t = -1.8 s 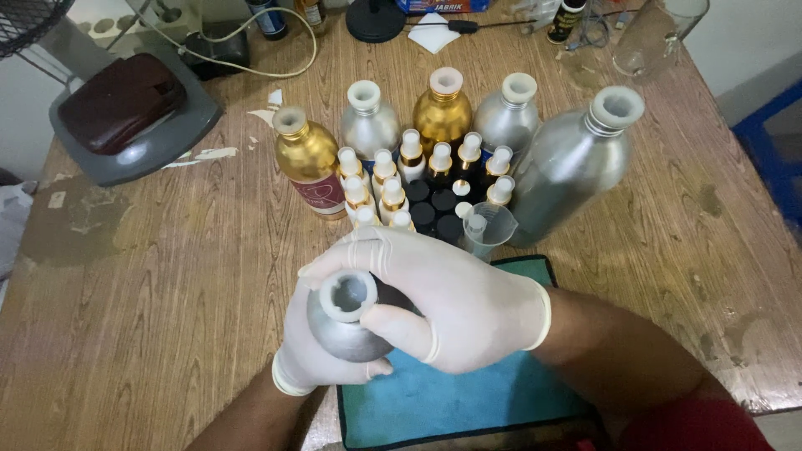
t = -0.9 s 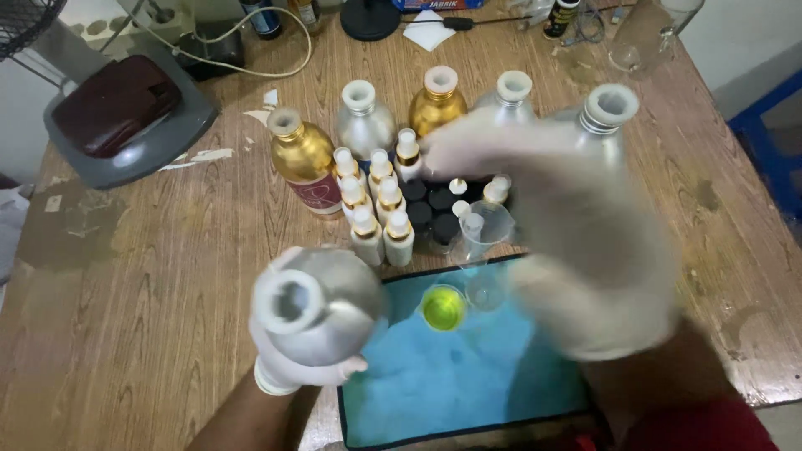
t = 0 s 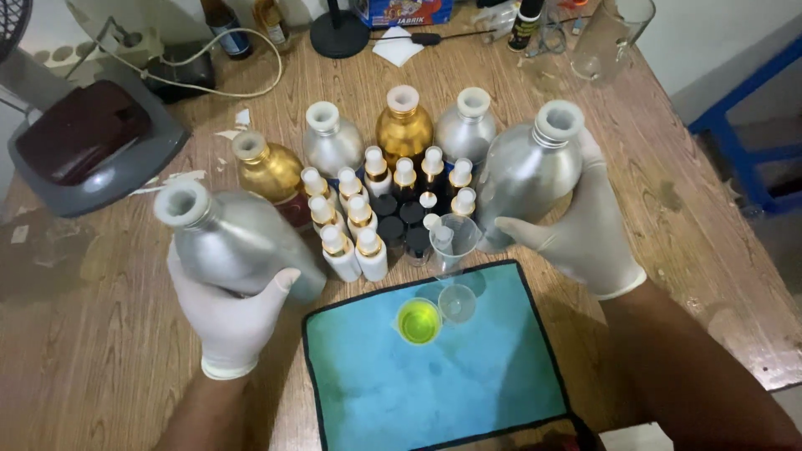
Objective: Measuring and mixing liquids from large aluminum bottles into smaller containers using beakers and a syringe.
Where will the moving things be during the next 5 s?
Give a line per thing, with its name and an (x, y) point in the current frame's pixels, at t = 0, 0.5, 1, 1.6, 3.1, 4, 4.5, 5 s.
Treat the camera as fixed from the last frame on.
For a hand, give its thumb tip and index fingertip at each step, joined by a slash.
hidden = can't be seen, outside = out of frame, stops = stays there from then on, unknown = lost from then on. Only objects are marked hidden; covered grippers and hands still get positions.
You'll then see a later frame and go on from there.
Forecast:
large aluminum bottle: (244, 244) (250, 248) (242, 250) (255, 265) stops
large aluminum bottle: (528, 175) (516, 185) (510, 189) (589, 287) (583, 326) (588, 306) (570, 310) (553, 314)
white plastic bottle cap: (559, 120) (548, 132) (545, 130) (652, 230) (619, 334) (608, 345) (601, 300) (598, 282)
left hand: (302, 275)/(221, 221) (303, 276)/(210, 228) (293, 279)/(198, 226) (280, 326)/(208, 264) (574, 315)/(630, 280) (593, 318)/(619, 236) (646, 447)/(666, 343) outside/(620, 412)
right hand: (497, 233)/(553, 123) (495, 227)/(539, 142) (491, 222)/(516, 157) (558, 296)/(587, 202) (555, 354)/(549, 257) (543, 356)/(540, 256) (551, 360)/(550, 257) (548, 366)/(542, 260)

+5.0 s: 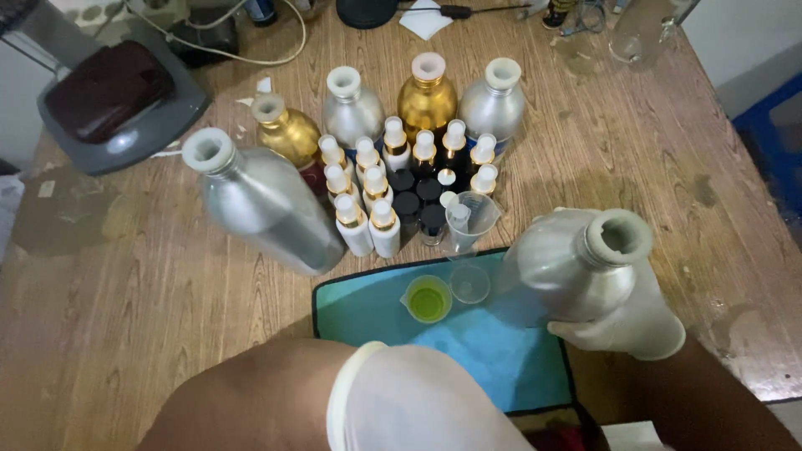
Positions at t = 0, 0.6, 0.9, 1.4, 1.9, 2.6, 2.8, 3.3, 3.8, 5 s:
large aluminum bottle: (566, 269) (592, 286) (606, 279) (590, 284) (596, 290) (585, 271) (566, 271) (544, 272) stops
white plastic bottle cap: (619, 237) (624, 243) (626, 235) (623, 230) (640, 207) (381, 287) (391, 293) stops
left hand: (585, 409)/(633, 351) (615, 264)/(646, 234) (615, 266)/(667, 186) (664, 264)/(666, 138) (643, 231)/(700, 129) (384, 309)/(383, 271) (394, 315)/(393, 279) (394, 310)/(392, 274) stops
right hand: (552, 330)/(557, 223) (557, 323)/(567, 222) (551, 323)/(570, 211) (550, 323)/(554, 236) (554, 323)/(556, 238) (574, 325)/(585, 202) (557, 319)/(562, 214) (554, 311)/(540, 217) (550, 316)/(532, 219) (545, 318)/(531, 219)

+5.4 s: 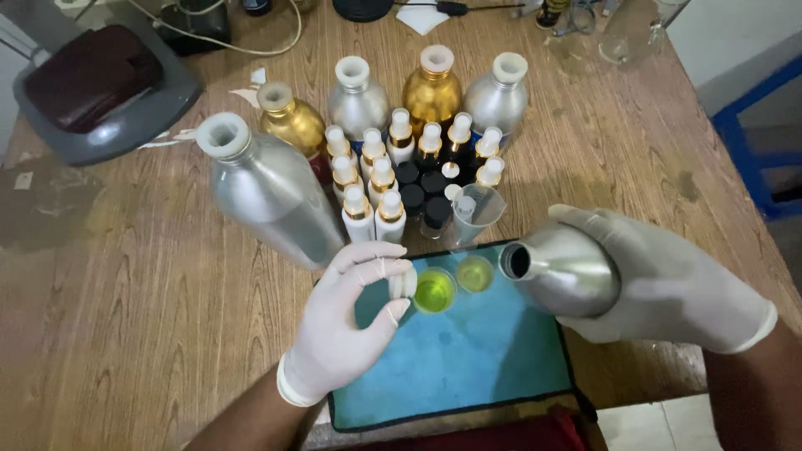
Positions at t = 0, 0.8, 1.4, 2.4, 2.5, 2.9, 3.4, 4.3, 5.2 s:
large aluminum bottle: (564, 269) (613, 283) (619, 277) (624, 269) (611, 270) (624, 266) (607, 272) (598, 165) (566, 136)
white plastic bottle cap: (401, 283) (647, 242) hidden (668, 228) (668, 235) (662, 229) (656, 222) (656, 94) (615, 78)
left hand: (401, 303)/(400, 265) (661, 269)/(679, 215) (659, 283)/(740, 221) (662, 249)/(722, 214) (629, 250)/(717, 241) (652, 247)/(712, 217) (669, 254)/(708, 193) (444, 335)/(460, 302) (422, 311)/(426, 272)
right hand: (562, 319)/(551, 213) (563, 320)/(576, 202) (569, 314)/(583, 204) (568, 311)/(578, 198) (566, 293)/(561, 217) (571, 308)/(566, 193) (573, 309)/(580, 184) (558, 198)/(610, 123) (525, 176)/(572, 105)

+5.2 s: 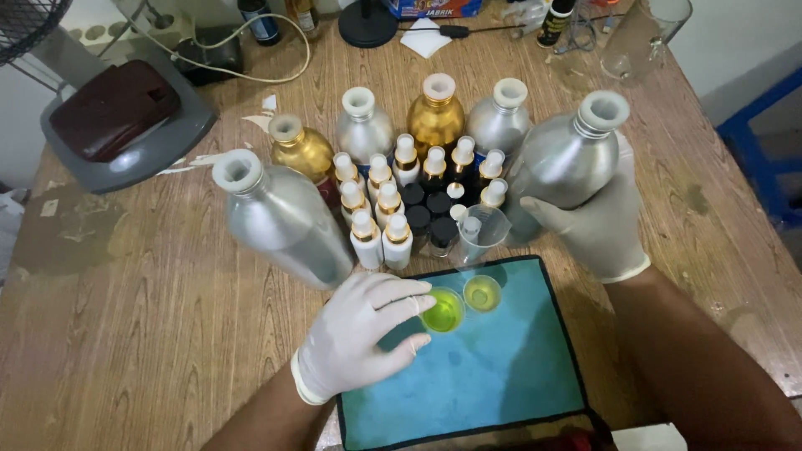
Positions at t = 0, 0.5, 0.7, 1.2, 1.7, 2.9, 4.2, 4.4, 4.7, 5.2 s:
small clear measuring cup: (481, 293) (481, 293) (481, 293) (481, 293) (481, 293) (476, 296) (472, 298) (473, 300) (474, 300) (469, 304)
left hand: (425, 340)/(427, 302) (419, 332)/(422, 292) (422, 333)/(427, 293) (423, 333)/(425, 289) (432, 348)/(433, 290) (432, 344)/(434, 276) stops

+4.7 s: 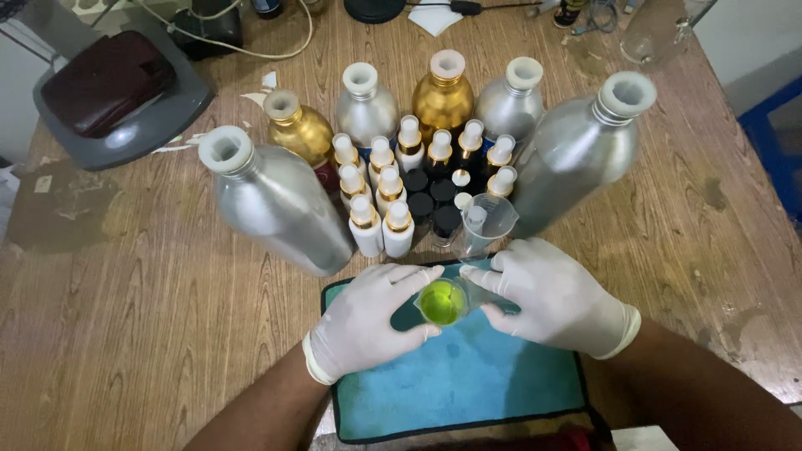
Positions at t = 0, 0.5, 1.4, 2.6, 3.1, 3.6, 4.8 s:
small clear measuring cup: (479, 292) (473, 295) (499, 289) stops
left hand: (434, 333)/(438, 267) (433, 332)/(438, 266) (431, 336)/(436, 265) (430, 334)/(432, 263) (431, 334)/(434, 266) (428, 332)/(430, 265) (423, 335)/(423, 276)
right hand: (486, 308)/(467, 274) (487, 308)/(466, 276) (501, 307)/(491, 279) (507, 320)/(511, 277) (507, 322)/(506, 283) (509, 323)/(515, 288) (516, 329)/(528, 295)

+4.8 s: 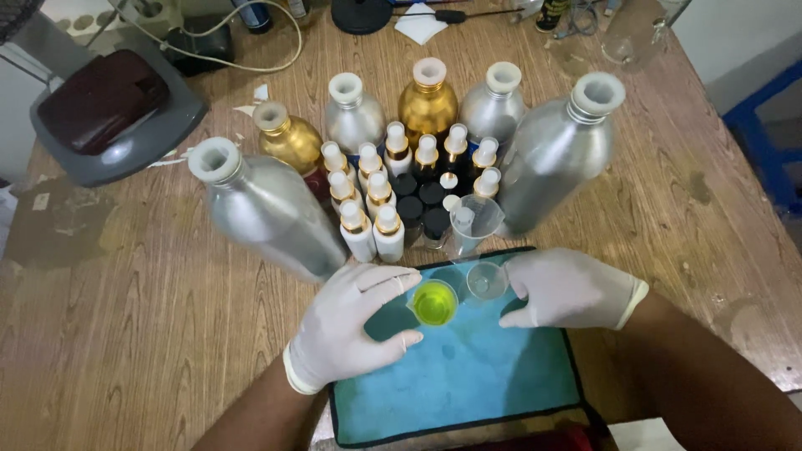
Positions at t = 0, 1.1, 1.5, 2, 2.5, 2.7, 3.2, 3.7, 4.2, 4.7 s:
small plastic syringe: (462, 222) (462, 222) (462, 222) (472, 226) (486, 237) (494, 231) (460, 282) (445, 295) (439, 301) (438, 298)
left hand: (416, 336)/(412, 277) (418, 338)/(418, 285) (421, 333)/(420, 282) (424, 331)/(422, 280) (428, 335)/(422, 280) (437, 334)/(431, 281) (441, 317)/(417, 283) (443, 331)/(429, 280) (444, 331)/(434, 288) (443, 331)/(435, 290)
right hand: (510, 328)/(521, 294) (461, 269)/(454, 212) (456, 272)/(465, 228) (458, 264)/(471, 226) (490, 227)/(500, 218) (498, 246)/(507, 242) (474, 306)/(477, 299) (460, 325)/(461, 317) (451, 334)/(456, 319) (449, 335)/(455, 319)

